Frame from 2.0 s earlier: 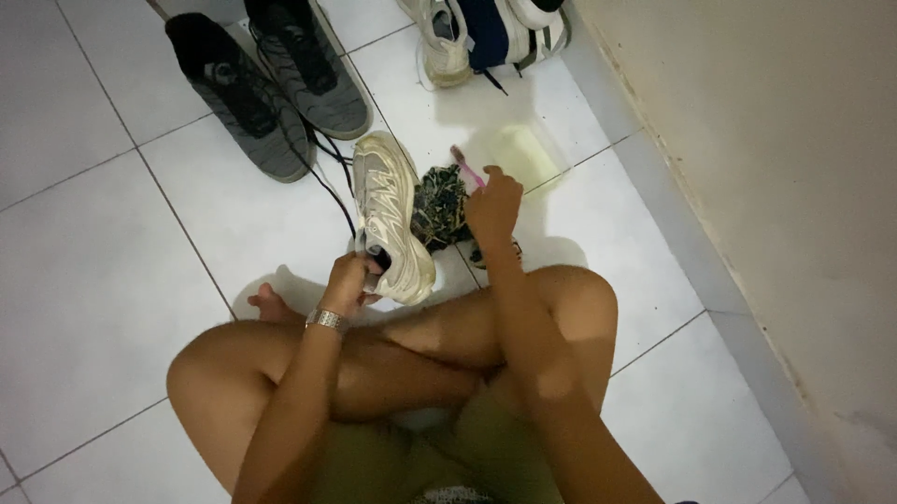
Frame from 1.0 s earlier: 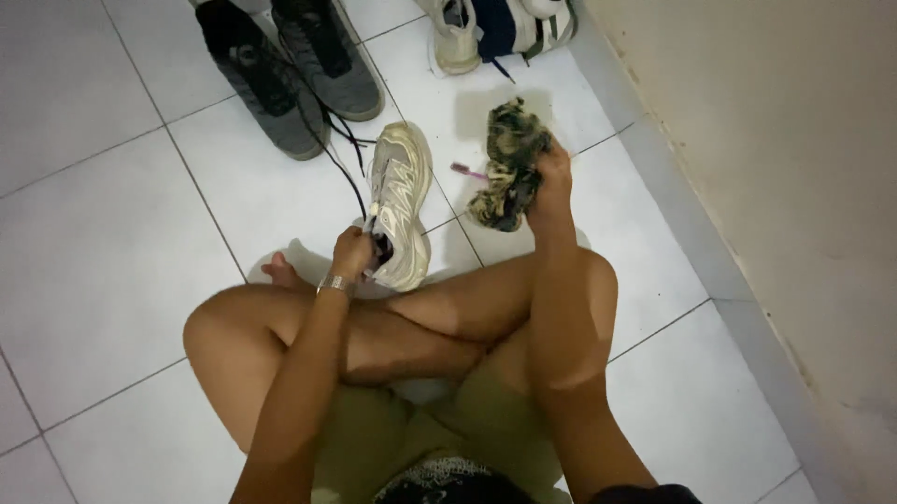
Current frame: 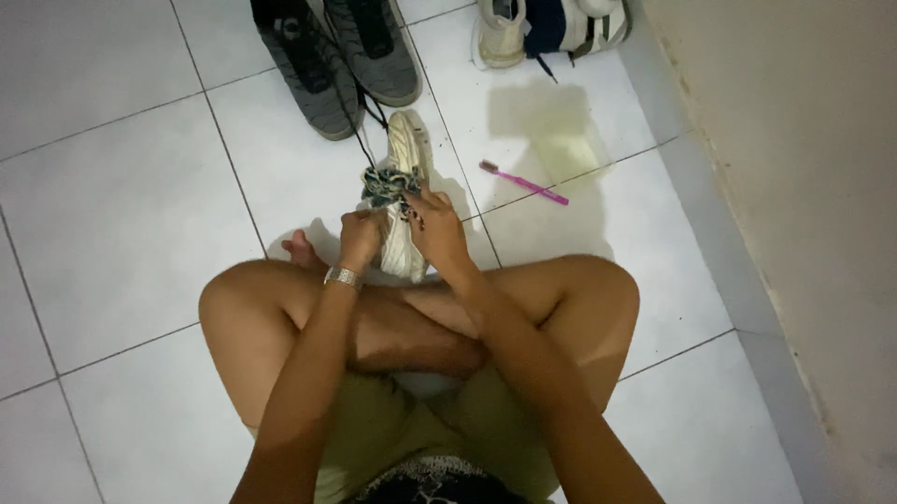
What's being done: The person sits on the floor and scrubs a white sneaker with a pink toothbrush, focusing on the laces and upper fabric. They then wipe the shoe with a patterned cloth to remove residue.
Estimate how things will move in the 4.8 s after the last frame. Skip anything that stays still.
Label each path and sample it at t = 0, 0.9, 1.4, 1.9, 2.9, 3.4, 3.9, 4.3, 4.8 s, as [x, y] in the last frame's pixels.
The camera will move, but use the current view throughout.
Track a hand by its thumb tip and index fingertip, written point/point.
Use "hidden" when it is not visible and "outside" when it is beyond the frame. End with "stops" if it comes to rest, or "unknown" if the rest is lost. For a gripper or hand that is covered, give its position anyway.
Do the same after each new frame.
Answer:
white sneaker: [406, 196] [434, 189] [433, 200] [436, 190] [433, 201] [463, 181] [384, 186] [352, 181] [394, 192]
patterned cloth: [392, 189] [413, 179] [431, 156] [412, 184] [456, 131] [516, 162] [430, 206] [417, 246] [408, 253]
left hand: [382, 215]/[379, 218] [427, 221]/[401, 192] [428, 225]/[405, 196] [426, 225]/[407, 194] [445, 231]/[408, 198] [398, 215]/[352, 161] [407, 219]/[394, 198] [339, 183]/[361, 174] [390, 181]/[387, 178]
right hand: [411, 213]/[402, 190] [436, 205]/[426, 192] [438, 194]/[436, 175] [431, 201]/[422, 188] [443, 158]/[462, 125] [508, 150]/[544, 159] [424, 215]/[437, 178] [425, 238]/[429, 201] [405, 275]/[409, 223]

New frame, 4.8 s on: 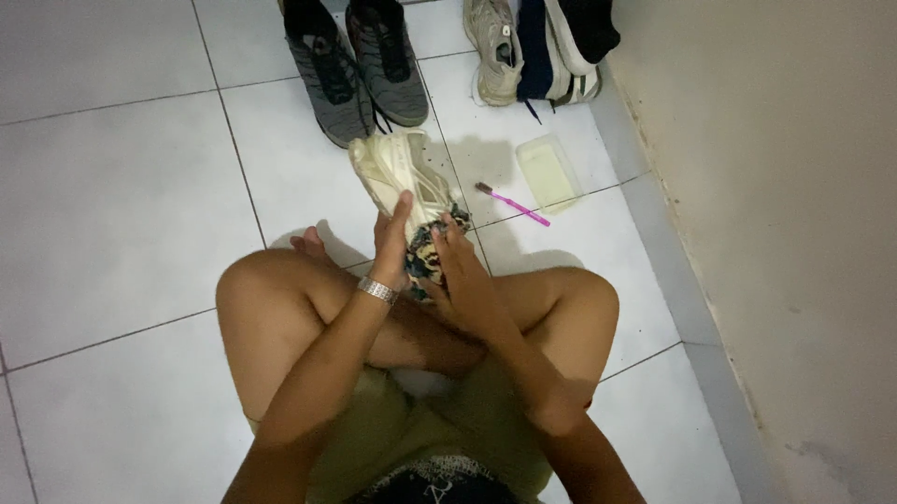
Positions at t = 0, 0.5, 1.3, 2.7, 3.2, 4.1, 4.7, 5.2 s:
white sneaker: [408, 200] [437, 220] [416, 211] [416, 221] [422, 208] [437, 208] [399, 205] [421, 214]
patterned cloth: [430, 252] [451, 209] [449, 184] [448, 317] [502, 279] [458, 252] [432, 257] [449, 266]
left hand: [411, 188]/[397, 189] [451, 240]/[429, 202] [438, 221]/[415, 194] [372, 210]/[398, 190] [407, 192]/[373, 173] [421, 217]/[407, 177] [385, 201]/[391, 193] [394, 213]/[398, 201]
right hand: [419, 275]/[431, 226] [471, 183]/[461, 140] [437, 182]/[419, 155] [496, 254]/[473, 240] [490, 240]/[497, 235] [435, 257]/[444, 214] [409, 264]/[400, 228] [433, 266]/[428, 223]

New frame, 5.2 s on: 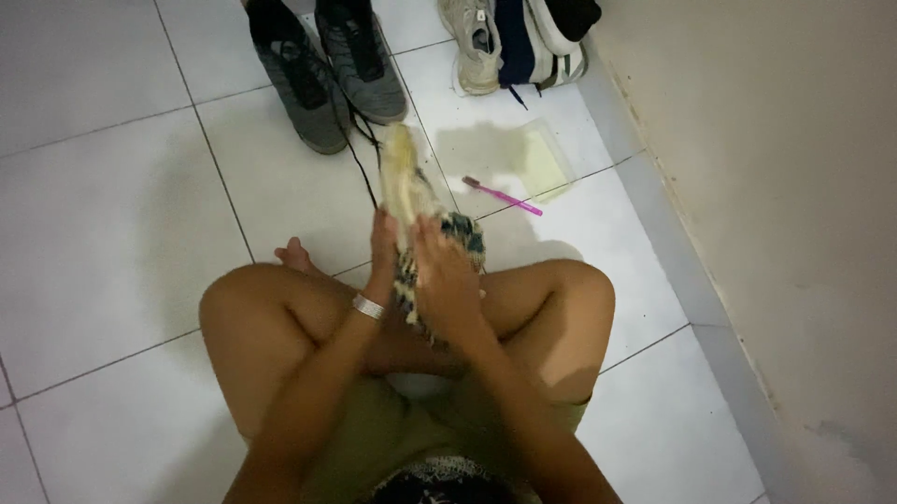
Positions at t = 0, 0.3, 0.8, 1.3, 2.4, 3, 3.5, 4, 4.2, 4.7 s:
white sneaker: [412, 210] [398, 209] [428, 249] [438, 238] [436, 260] [447, 237] [445, 245] [451, 253] [429, 249] [439, 271]
patterned cloth: [440, 263] [424, 266] [413, 187] [428, 169] [436, 195] [480, 164] [468, 165] [460, 164] [474, 170] [437, 173]
left hand: [384, 212]/[389, 198] [361, 210]/[368, 190] [390, 234]/[401, 200] [427, 237]/[409, 186] [442, 265]/[424, 194] [453, 274]/[412, 187] [448, 275]/[411, 187] [444, 272]/[434, 207] [416, 254]/[429, 186] [420, 237]/[435, 233]
right hand: [425, 264]/[415, 221] [403, 290]/[404, 243] [417, 178]/[426, 128] [438, 150]/[452, 97] [453, 166]/[462, 129] [486, 138]/[495, 113] [483, 148]/[493, 118] [476, 143]/[484, 106] [483, 139]/[468, 144] [399, 220]/[375, 193]

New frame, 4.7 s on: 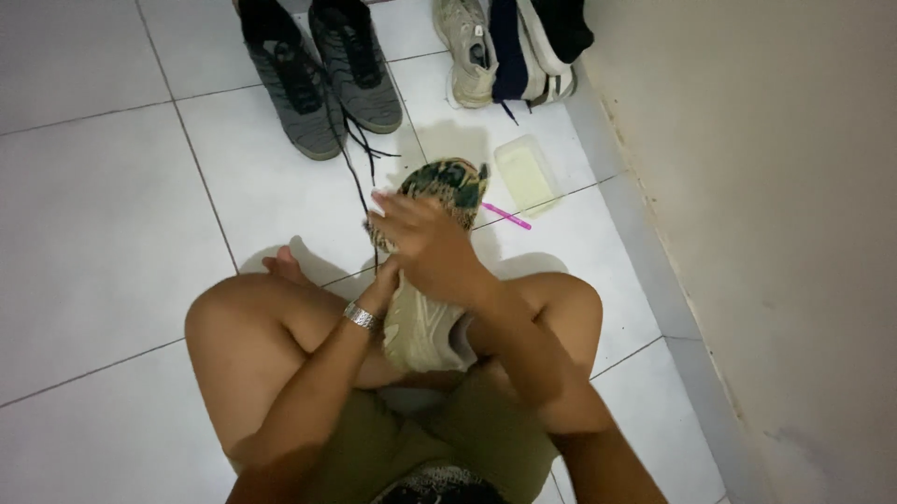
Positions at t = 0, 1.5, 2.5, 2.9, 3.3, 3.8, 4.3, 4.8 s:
white sneaker: [425, 284] [424, 285] [414, 273] [417, 283] [427, 281] [414, 253] [382, 247] [408, 272]
patterned cloth: [437, 193] [474, 184] [436, 177] [467, 169] [489, 193] [453, 211] [427, 267] [461, 248]
left hand: [407, 250]/[420, 245] [422, 264]/[422, 247] [406, 266]/[403, 231] [409, 271]/[412, 242] [410, 277]/[423, 249] [371, 256]/[403, 239] [340, 227]/[376, 211] [384, 244]/[401, 228]
right hand: [397, 238]/[374, 210] [447, 217]/[439, 173] [437, 200]/[417, 162] [472, 163]/[468, 146] [497, 177]/[492, 172] [453, 215]/[456, 184] [429, 280]/[420, 251] [463, 253]/[468, 205]

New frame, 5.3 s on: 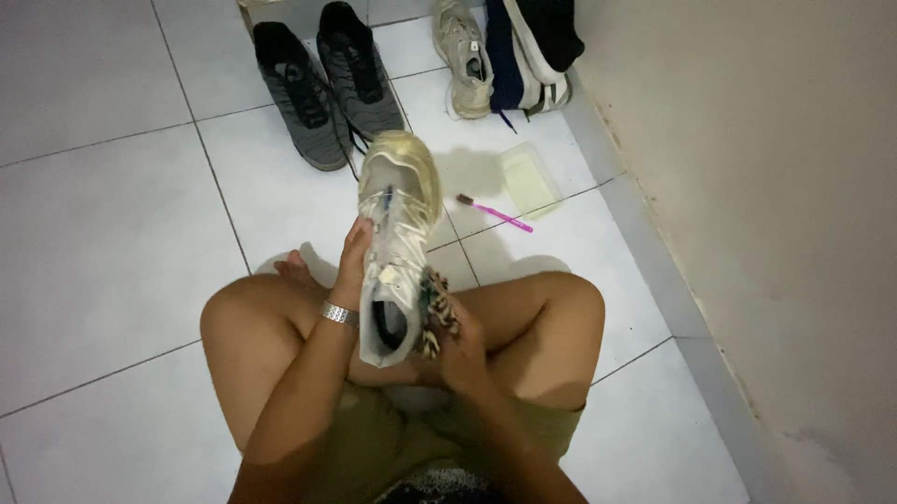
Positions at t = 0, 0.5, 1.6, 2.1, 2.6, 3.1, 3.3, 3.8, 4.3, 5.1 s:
white sneaker: [397, 246] [429, 265] [430, 264] [429, 264] [431, 265] [429, 270] [433, 271] [398, 237] [386, 234] [388, 243]
patterned cloth: [436, 309] [463, 186] [463, 192] [457, 204] [462, 185] [460, 196] [473, 193] [448, 274] [432, 320] [429, 290]
left hand: [367, 222]/[376, 210] [442, 267]/[424, 226] [438, 262]/[418, 229] [433, 261]/[416, 228] [437, 251]/[420, 223] [432, 255]/[424, 229] [447, 261]/[434, 235] [371, 219]/[378, 211] [359, 215]/[382, 206] [362, 224]/[380, 213]
right hand: [432, 313]/[430, 288] [459, 200]/[465, 156] [439, 232]/[443, 198] [419, 236]/[407, 219] [435, 225]/[438, 204] [415, 219]/[408, 199] [480, 193]/[468, 157] [429, 261]/[429, 252] [440, 339]/[435, 297] [433, 295]/[429, 254]

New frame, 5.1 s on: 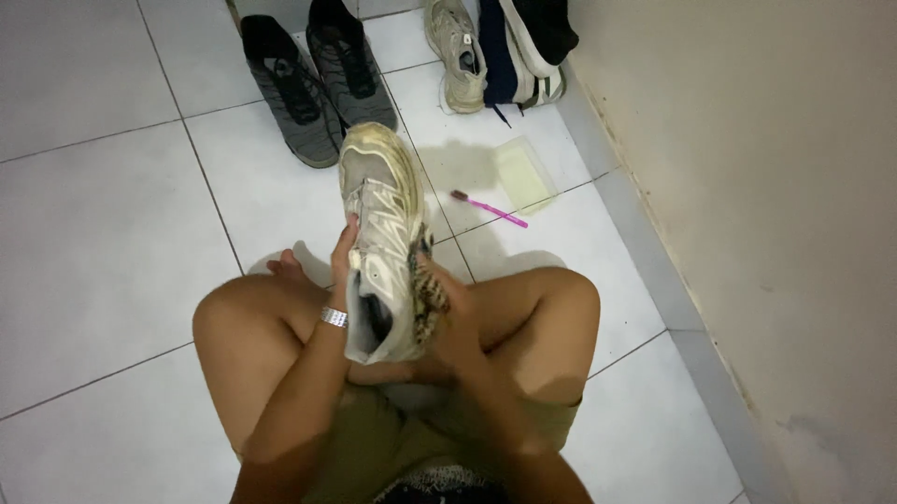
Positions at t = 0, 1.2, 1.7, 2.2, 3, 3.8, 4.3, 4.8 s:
white sneaker: [384, 242] [410, 258] [393, 240] [363, 215] [357, 213] [395, 222] [385, 217] [382, 208]
patterned cloth: [426, 290] [447, 282] [437, 281] [435, 314] [445, 282] [441, 256] [427, 255] [440, 250]
left hand: [357, 223]/[375, 211] [390, 234]/[395, 218] [371, 220]/[380, 208] [327, 210]/[357, 197] [327, 211]/[299, 214] [392, 223]/[355, 200] [374, 213]/[336, 203] [367, 211]/[334, 198]
right hand: [430, 295]/[426, 254] [443, 305]/[444, 240] [426, 273]/[427, 239] [439, 331]/[431, 278] [452, 283]/[472, 249] [409, 268]/[412, 222] [390, 276]/[395, 226] [396, 261]/[384, 225]

